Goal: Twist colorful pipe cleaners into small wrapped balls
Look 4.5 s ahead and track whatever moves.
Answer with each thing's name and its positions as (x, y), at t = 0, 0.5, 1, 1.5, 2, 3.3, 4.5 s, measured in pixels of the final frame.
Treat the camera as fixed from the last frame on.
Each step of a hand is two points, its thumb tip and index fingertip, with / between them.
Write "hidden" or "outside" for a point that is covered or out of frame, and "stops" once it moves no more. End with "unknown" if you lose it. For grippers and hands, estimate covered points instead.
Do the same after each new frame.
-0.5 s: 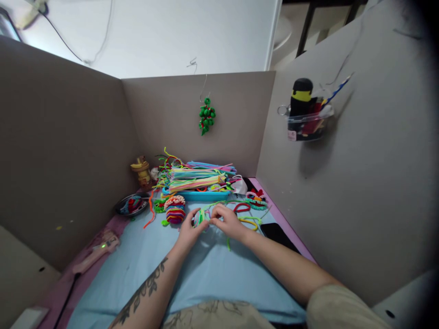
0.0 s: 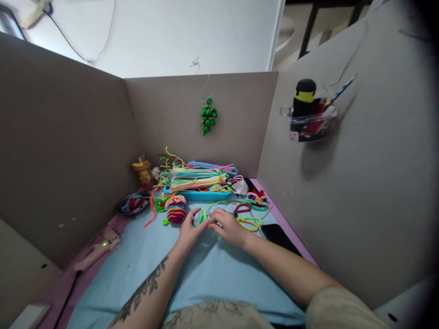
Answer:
green, blue and pink pipe cleaner ball: (201, 218) (202, 219) (203, 221) (206, 223) (207, 223) (205, 223) (210, 224)
left hand: (208, 221)/(201, 209) (208, 221)/(201, 209) (211, 226)/(205, 211) (214, 231)/(209, 211) stops
right hand: (209, 225)/(211, 228) (214, 215)/(217, 219) (211, 220)/(210, 217) (210, 222)/(211, 223) (211, 220)/(212, 221) (209, 218)/(211, 220) (220, 215)/(217, 217)

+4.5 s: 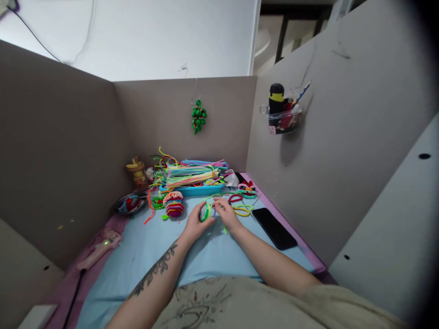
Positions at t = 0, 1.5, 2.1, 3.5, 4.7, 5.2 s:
green, blue and pink pipe cleaner ball: (207, 213) (208, 217) (208, 215) (206, 212) (216, 220) (216, 221)
left hand: (212, 218)/(207, 203) (214, 222)/(214, 208) (212, 223)/(207, 202) (211, 218)/(205, 203) (209, 215)/(213, 212) (210, 216)/(214, 217)
right hand: (215, 204)/(212, 207) (212, 212)/(213, 213) (214, 208)/(215, 210) (209, 211)/(213, 214) stops

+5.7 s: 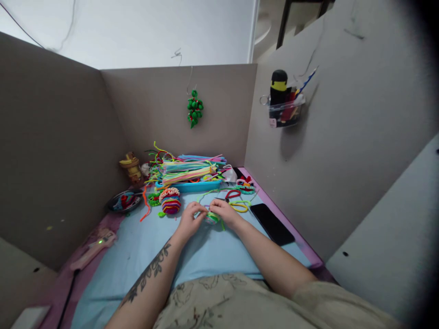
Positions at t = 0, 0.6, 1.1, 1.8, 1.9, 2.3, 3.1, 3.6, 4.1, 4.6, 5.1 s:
green, blue and pink pipe cleaner ball: (213, 218) (212, 217) (212, 216) (210, 215) (209, 214) (207, 212) (207, 216) (207, 206) (201, 206) (201, 208) (203, 211)
left hand: (205, 212)/(208, 213) (204, 212)/(206, 213) (204, 212)/(206, 214) (204, 212)/(206, 210) (203, 209)/(203, 205) (202, 207)/(200, 214) (199, 206)/(198, 212) (200, 205)/(197, 200) (208, 211)/(198, 196) (206, 212)/(202, 198) (206, 219)/(207, 201)
right hand: (210, 208)/(213, 211) (208, 208)/(211, 211) (208, 209)/(212, 213) (209, 209)/(212, 212) (210, 208)/(212, 211) (211, 206)/(214, 211) (208, 207)/(211, 212) (211, 201)/(213, 206) (207, 215)/(207, 211) (211, 207)/(208, 201) (210, 207)/(210, 209)

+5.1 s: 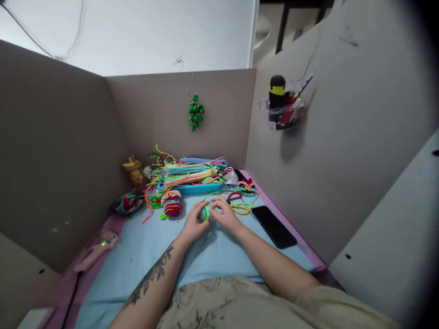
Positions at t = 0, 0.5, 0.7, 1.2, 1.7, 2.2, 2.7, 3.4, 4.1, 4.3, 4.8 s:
right hand: (211, 210)/(212, 211) (212, 209)/(206, 207) (211, 211)/(204, 207) (210, 212)/(203, 206) (210, 212)/(202, 206) (209, 212)/(206, 211) (212, 213)/(211, 216) (212, 218)/(211, 215) (212, 209)/(211, 209) (212, 211)/(211, 212) (210, 214)/(212, 216)

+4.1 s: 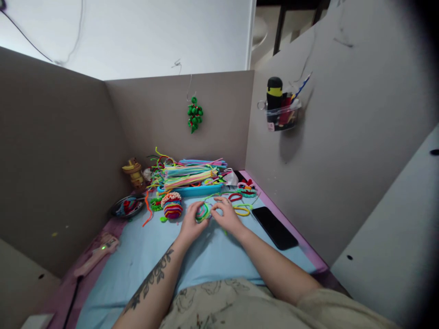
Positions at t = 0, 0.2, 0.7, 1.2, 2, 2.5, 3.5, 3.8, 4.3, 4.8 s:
right hand: (213, 211)/(211, 211) (212, 213)/(211, 214) (211, 216)/(213, 218) (209, 223)/(209, 217) (208, 215)/(214, 217) (210, 210)/(212, 216) (211, 215)/(210, 214) (212, 215)/(211, 217) (211, 214)/(210, 214) (209, 213)/(211, 217)

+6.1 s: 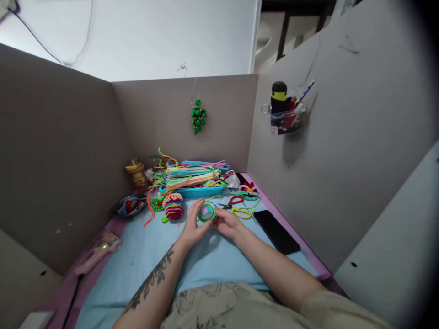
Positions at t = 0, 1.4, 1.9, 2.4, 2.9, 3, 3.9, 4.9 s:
left hand: (211, 222)/(206, 202) (198, 208)/(199, 203) (199, 210)/(198, 205) (198, 209)/(198, 203) (199, 210)/(198, 205) (199, 210)/(197, 204) (202, 211)/(201, 205) (207, 213)/(206, 206)
right hand: (213, 209)/(211, 208) (214, 209)/(215, 203) (213, 210)/(210, 205) (212, 212)/(211, 201) (214, 209)/(212, 200) (213, 210)/(212, 201) (214, 213)/(211, 201) (207, 219)/(207, 205)

